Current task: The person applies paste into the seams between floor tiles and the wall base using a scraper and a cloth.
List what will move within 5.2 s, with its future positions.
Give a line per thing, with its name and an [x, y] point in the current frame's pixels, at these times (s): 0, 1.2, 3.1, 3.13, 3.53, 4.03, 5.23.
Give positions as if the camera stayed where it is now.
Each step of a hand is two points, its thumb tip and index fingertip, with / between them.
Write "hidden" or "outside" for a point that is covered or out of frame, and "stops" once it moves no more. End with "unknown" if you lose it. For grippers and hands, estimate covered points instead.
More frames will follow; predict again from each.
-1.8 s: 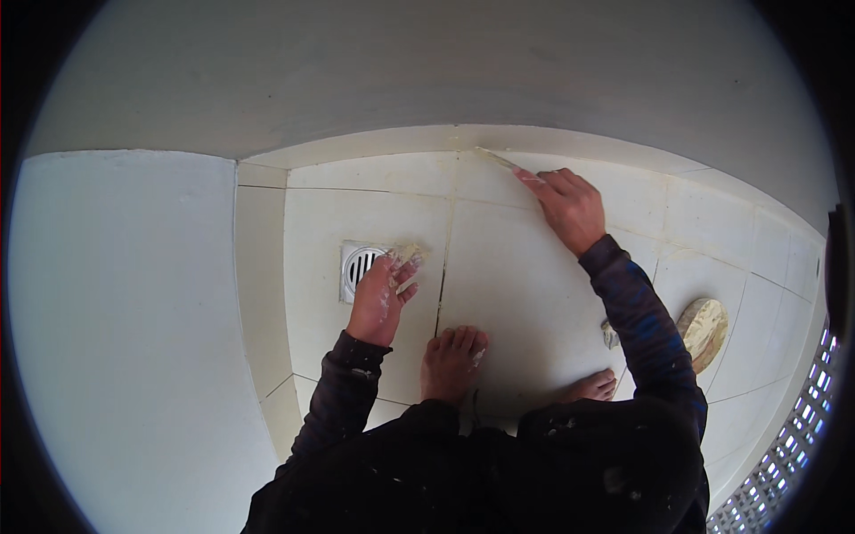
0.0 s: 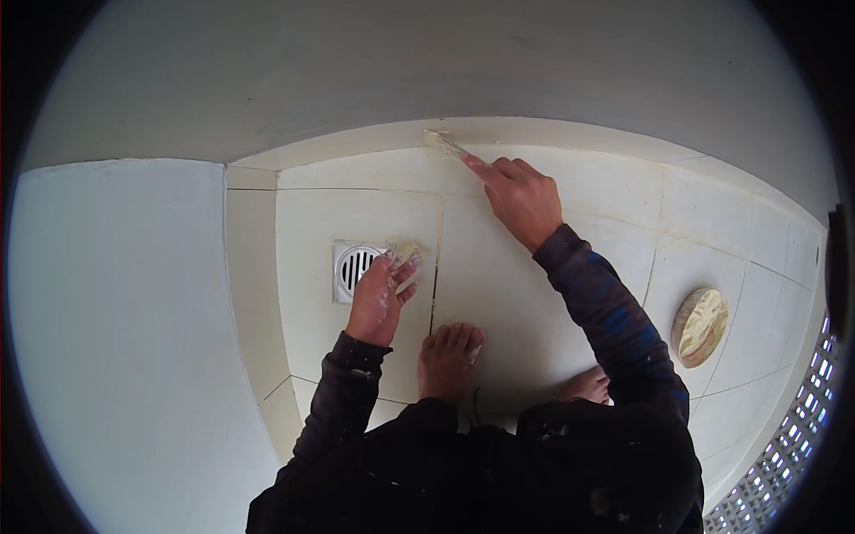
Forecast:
putty knife with handle: [457, 150] [608, 299] [586, 311] [587, 310] [559, 302] [549, 272] [515, 255]
small square metal scraper: [616, 320] [616, 320] [562, 258] [563, 258] [519, 293] [491, 309] [475, 303]
small paste-stained cloth: [406, 255] [523, 285] [513, 230] [515, 229] [507, 252] [470, 279] [402, 221]
left hand: [382, 257]/[396, 255] [527, 296]/[527, 286] [551, 278]/[522, 246] [552, 280]/[525, 243] [511, 311]/[504, 254] [486, 328]/[474, 278] [381, 220]/[399, 221]
right hand: [495, 181]/[471, 161] [620, 314]/[598, 312] [592, 334]/[578, 325] [593, 334]/[578, 325] [573, 328]/[558, 321] [565, 308]/[547, 295] [556, 287]/[526, 256]

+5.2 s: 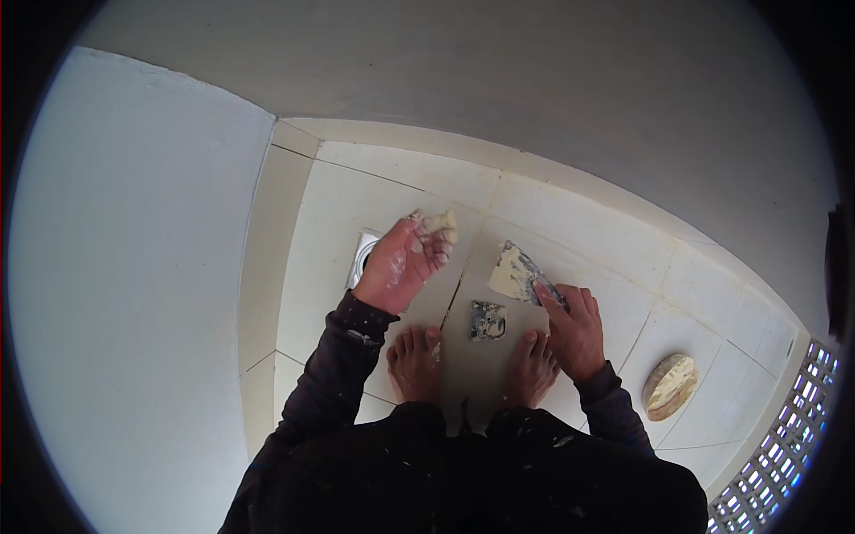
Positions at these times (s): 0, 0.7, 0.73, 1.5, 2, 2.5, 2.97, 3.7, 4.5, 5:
putty knife with handle: [526, 282] [529, 291] [529, 291] [541, 293] [548, 293] [552, 293] [576, 294] [566, 292] stops
small paste-stained cloth: [436, 224] [377, 156] [377, 156] [413, 167] [397, 153] [489, 174] [478, 182] [470, 200] [476, 193] [483, 189]
left hand: [416, 218]/[433, 224] [393, 166]/[385, 160] [394, 167]/[386, 161] [435, 182]/[418, 165] [422, 170]/[404, 163] [517, 200]/[499, 186] [492, 215]/[487, 188] [467, 223]/[477, 203] [470, 218]/[480, 196] [475, 212]/[482, 195]
right hand: [555, 319]/[537, 286] [551, 329]/[541, 298] [551, 329]/[542, 298] [561, 327]/[555, 301] [560, 328]/[555, 302] [568, 329]/[566, 301] [584, 335]/[584, 306] [575, 329]/[575, 303] stops

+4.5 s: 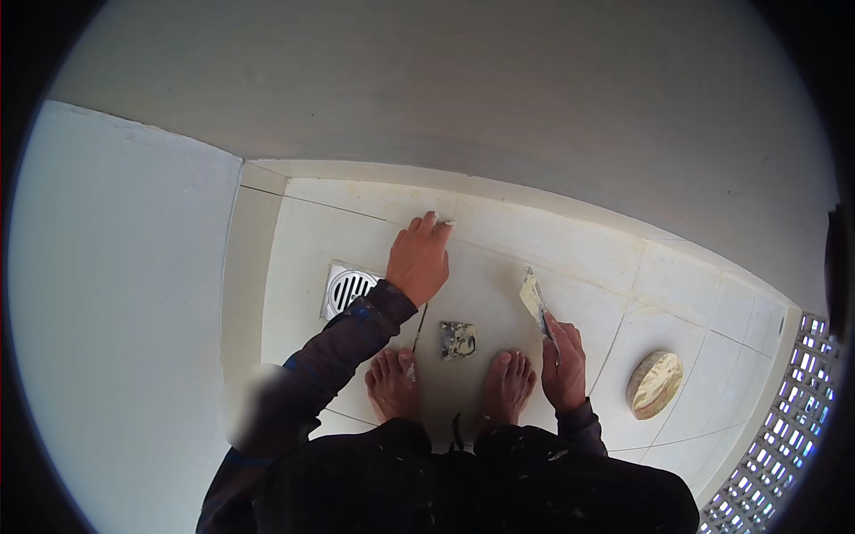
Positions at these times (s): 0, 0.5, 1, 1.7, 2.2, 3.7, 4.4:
putty knife with handle: [538, 307] [533, 307] [539, 307] [540, 307] [531, 303] [376, 204] [424, 227]
small paste-stained cloth: [442, 220] [449, 215] [435, 248] [440, 238] [323, 218] [282, 346] [297, 292]
left hand: [438, 245]/[446, 223] [443, 238]/[448, 222] [429, 271]/[437, 250] [434, 263]/[443, 245] [339, 241]/[332, 220] [301, 354]/[287, 339] [317, 310]/[301, 290]
right hand: [551, 341]/[549, 316] [547, 340]/[544, 315] [551, 342]/[549, 316] [550, 340]/[547, 314] [543, 337]/[539, 308] [403, 215]/[388, 195] [444, 249]/[438, 226]

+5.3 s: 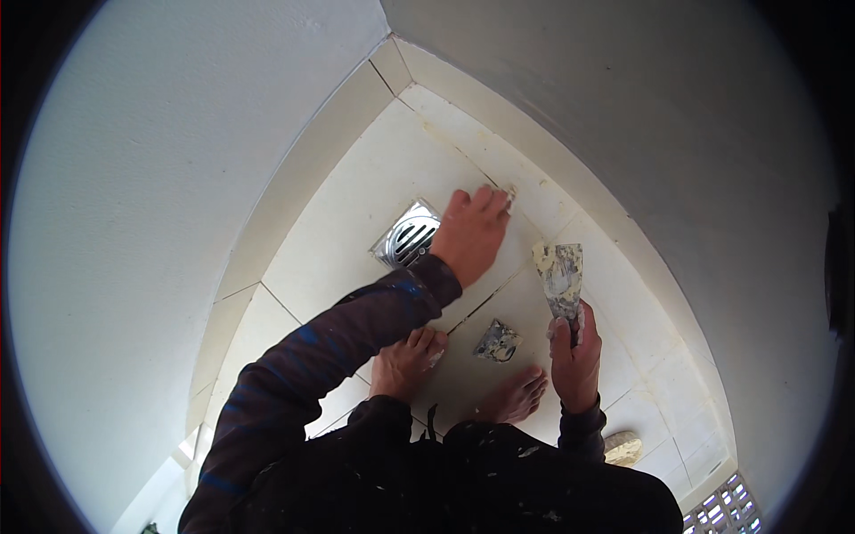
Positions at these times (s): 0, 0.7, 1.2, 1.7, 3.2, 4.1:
putty knife with handle: [562, 288] [555, 285] [587, 335] [580, 351] [568, 364] [568, 364]
small square metal scraper: [497, 342] [497, 342] [497, 342] [497, 342] [492, 288] [481, 313]
small paste-stained cloth: [504, 196] [382, 142] [486, 208] [474, 247] [397, 262] [409, 261]
left hand: [490, 227]/[499, 209] [391, 177]/[395, 141] [475, 238]/[487, 215] [459, 270]/[475, 248] [407, 325]/[396, 248] [408, 327]/[423, 263]
right hand: [564, 321]/[565, 299] [560, 322]/[562, 301] [569, 362]/[585, 343] [535, 375]/[565, 345] [490, 301]/[484, 280] [486, 327]/[487, 298]

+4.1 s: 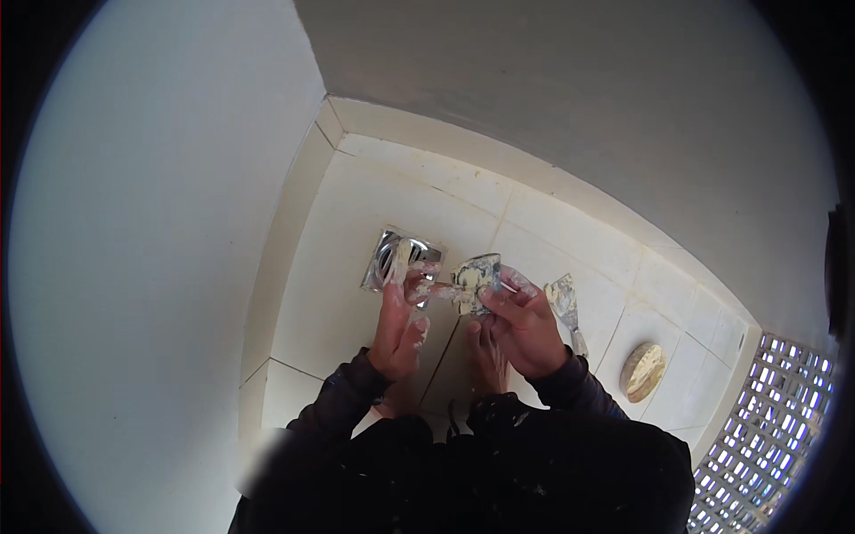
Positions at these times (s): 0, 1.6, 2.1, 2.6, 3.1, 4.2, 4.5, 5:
putty knife with handle: [566, 310] [566, 310] [566, 311] [498, 241] [377, 152] [365, 156] [418, 204] [416, 231]
small square metal scraper: [478, 284] [446, 277] [379, 271] [355, 291] [355, 303] stops
small paste-stained cloth: [405, 264] [395, 255] [327, 255] [303, 281] [302, 292] [306, 295] [302, 298] [299, 293]
left hand: [424, 319]/[417, 262] [440, 293]/[416, 259] [373, 271]/[345, 259] [345, 293]/[309, 274] [348, 304]/[308, 286] [352, 309]/[309, 287] [351, 311]/[305, 290] [350, 306]/[300, 284]
right hand: [488, 293]/[478, 272] [454, 286]/[446, 274] [562, 339]/[575, 317] [510, 267]/[505, 254] [408, 172]/[405, 160] [400, 171]/[392, 163] [452, 213]/[439, 195] [346, 196]/[344, 158]

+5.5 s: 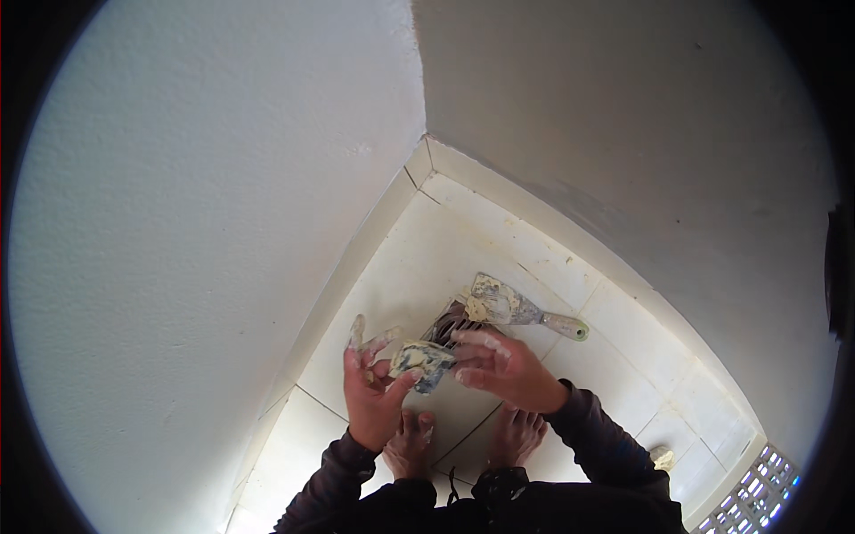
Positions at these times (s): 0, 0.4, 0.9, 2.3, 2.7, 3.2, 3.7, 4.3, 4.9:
small square metal scraper: [422, 364] [508, 318] [420, 206] [501, 255] [520, 274] [559, 292] [552, 314] [661, 392] [602, 383]
small paste-stained cloth: [359, 334] [401, 314] [399, 358] [419, 353] [418, 350] [443, 342] [407, 276] [571, 366] [517, 353]
left hand: [413, 376]/[363, 321] [435, 357]/[410, 319] [422, 386]/[400, 364] [436, 383]/[417, 357] [435, 380]/[416, 356] [458, 363]/[454, 343] [429, 298]/[412, 274] [549, 390]/[577, 371] [524, 362]/[523, 355]
right hand: [466, 365]/[456, 349] [499, 341]/[494, 320] [434, 221]/[421, 202] [524, 279]/[501, 260] [546, 290]/[526, 274] [560, 302]/[559, 282] [551, 325]/[560, 305] [661, 402]/[663, 389] [599, 393]/[603, 375]

